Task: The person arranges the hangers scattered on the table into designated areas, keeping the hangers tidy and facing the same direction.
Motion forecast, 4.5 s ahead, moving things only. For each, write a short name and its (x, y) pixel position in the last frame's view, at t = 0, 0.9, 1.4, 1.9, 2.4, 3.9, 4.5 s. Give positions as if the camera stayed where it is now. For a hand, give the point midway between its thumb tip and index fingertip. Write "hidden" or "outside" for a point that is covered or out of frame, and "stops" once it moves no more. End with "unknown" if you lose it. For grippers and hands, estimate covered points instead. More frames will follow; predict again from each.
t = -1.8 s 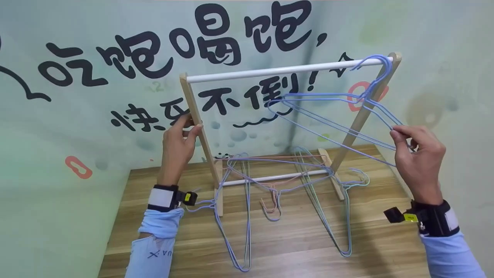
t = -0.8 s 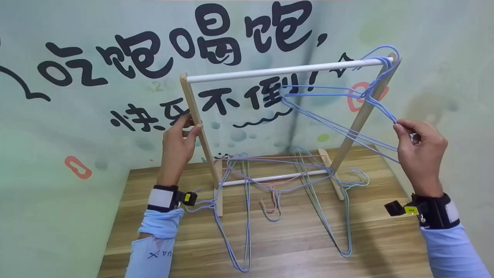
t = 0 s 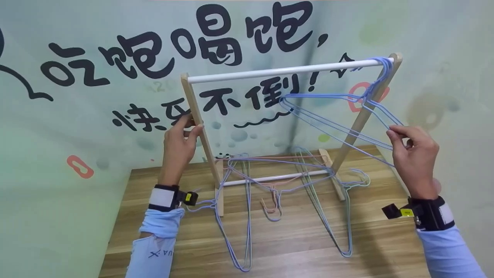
right hand: (389, 124) (391, 128) (371, 141) (345, 156) (330, 167) (297, 181) (296, 184)

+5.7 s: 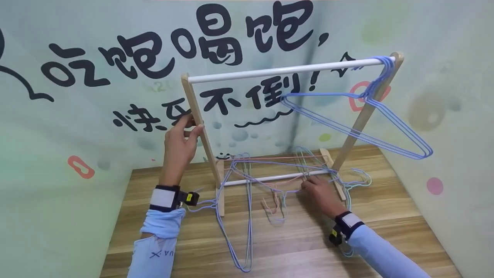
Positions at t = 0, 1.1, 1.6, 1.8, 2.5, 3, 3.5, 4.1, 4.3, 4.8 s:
blue wire hanger: (282, 173) (284, 168) (287, 167) (290, 165) (295, 163) (301, 162) (304, 160) (310, 154) (312, 152) (322, 141)
right hand: (302, 183) (306, 172) (310, 165) (312, 164) (320, 159) (325, 156) (328, 154) (334, 146) (337, 143) (349, 134)

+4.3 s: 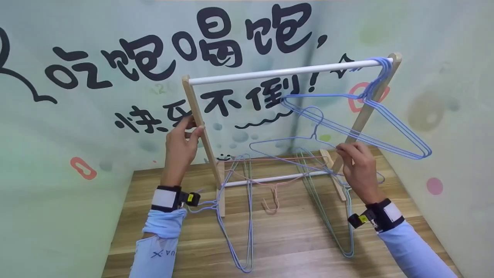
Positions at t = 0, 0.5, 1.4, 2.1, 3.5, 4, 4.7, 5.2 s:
blue wire hanger: (312, 152) (321, 141) (350, 115) (351, 118) stops
right hand: (337, 143) (348, 135) (380, 109) (380, 112) (371, 118) (336, 140) (299, 167) (293, 172)

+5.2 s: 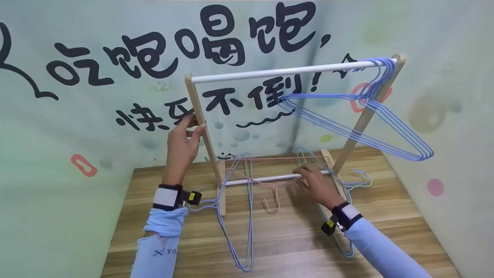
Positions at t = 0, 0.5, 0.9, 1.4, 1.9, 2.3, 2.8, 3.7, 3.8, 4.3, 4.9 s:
pink wire hanger: (277, 171) (277, 171) (277, 171) (277, 171) (278, 170) (278, 170) (279, 167) (278, 163) (278, 163) (281, 163) (283, 163)
right hand: (294, 171) (291, 173) (289, 173) (290, 173) (291, 174) (293, 174) (294, 169) (293, 159) (294, 158) (297, 157) (301, 155)

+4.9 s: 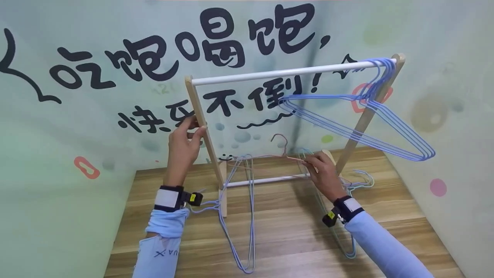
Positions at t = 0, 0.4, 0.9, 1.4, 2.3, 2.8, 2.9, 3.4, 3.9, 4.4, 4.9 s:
pink wire hanger: (284, 164) (286, 164) (289, 162) (293, 162) (297, 160) (299, 158) (300, 158) (304, 154) (311, 147) (318, 140) (327, 131)
right hand: (302, 156) (304, 155) (308, 153) (311, 152) (317, 150) (320, 149) (321, 148) (326, 144) (334, 138) (345, 130) (357, 121)

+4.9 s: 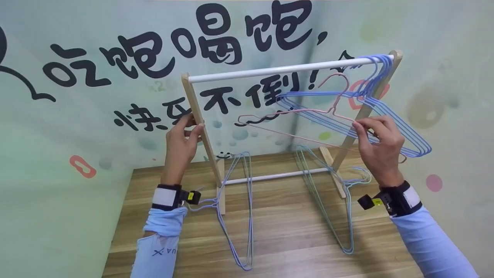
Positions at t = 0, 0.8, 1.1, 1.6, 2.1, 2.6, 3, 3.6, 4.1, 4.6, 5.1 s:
pink wire hanger: (325, 128) (338, 116) (343, 111) (348, 106) (346, 109) (342, 116) stops
right hand: (354, 118) (369, 107) (375, 104) (381, 99) (375, 101) (371, 107) (371, 107) (368, 113) (350, 130) (336, 145) (339, 155)

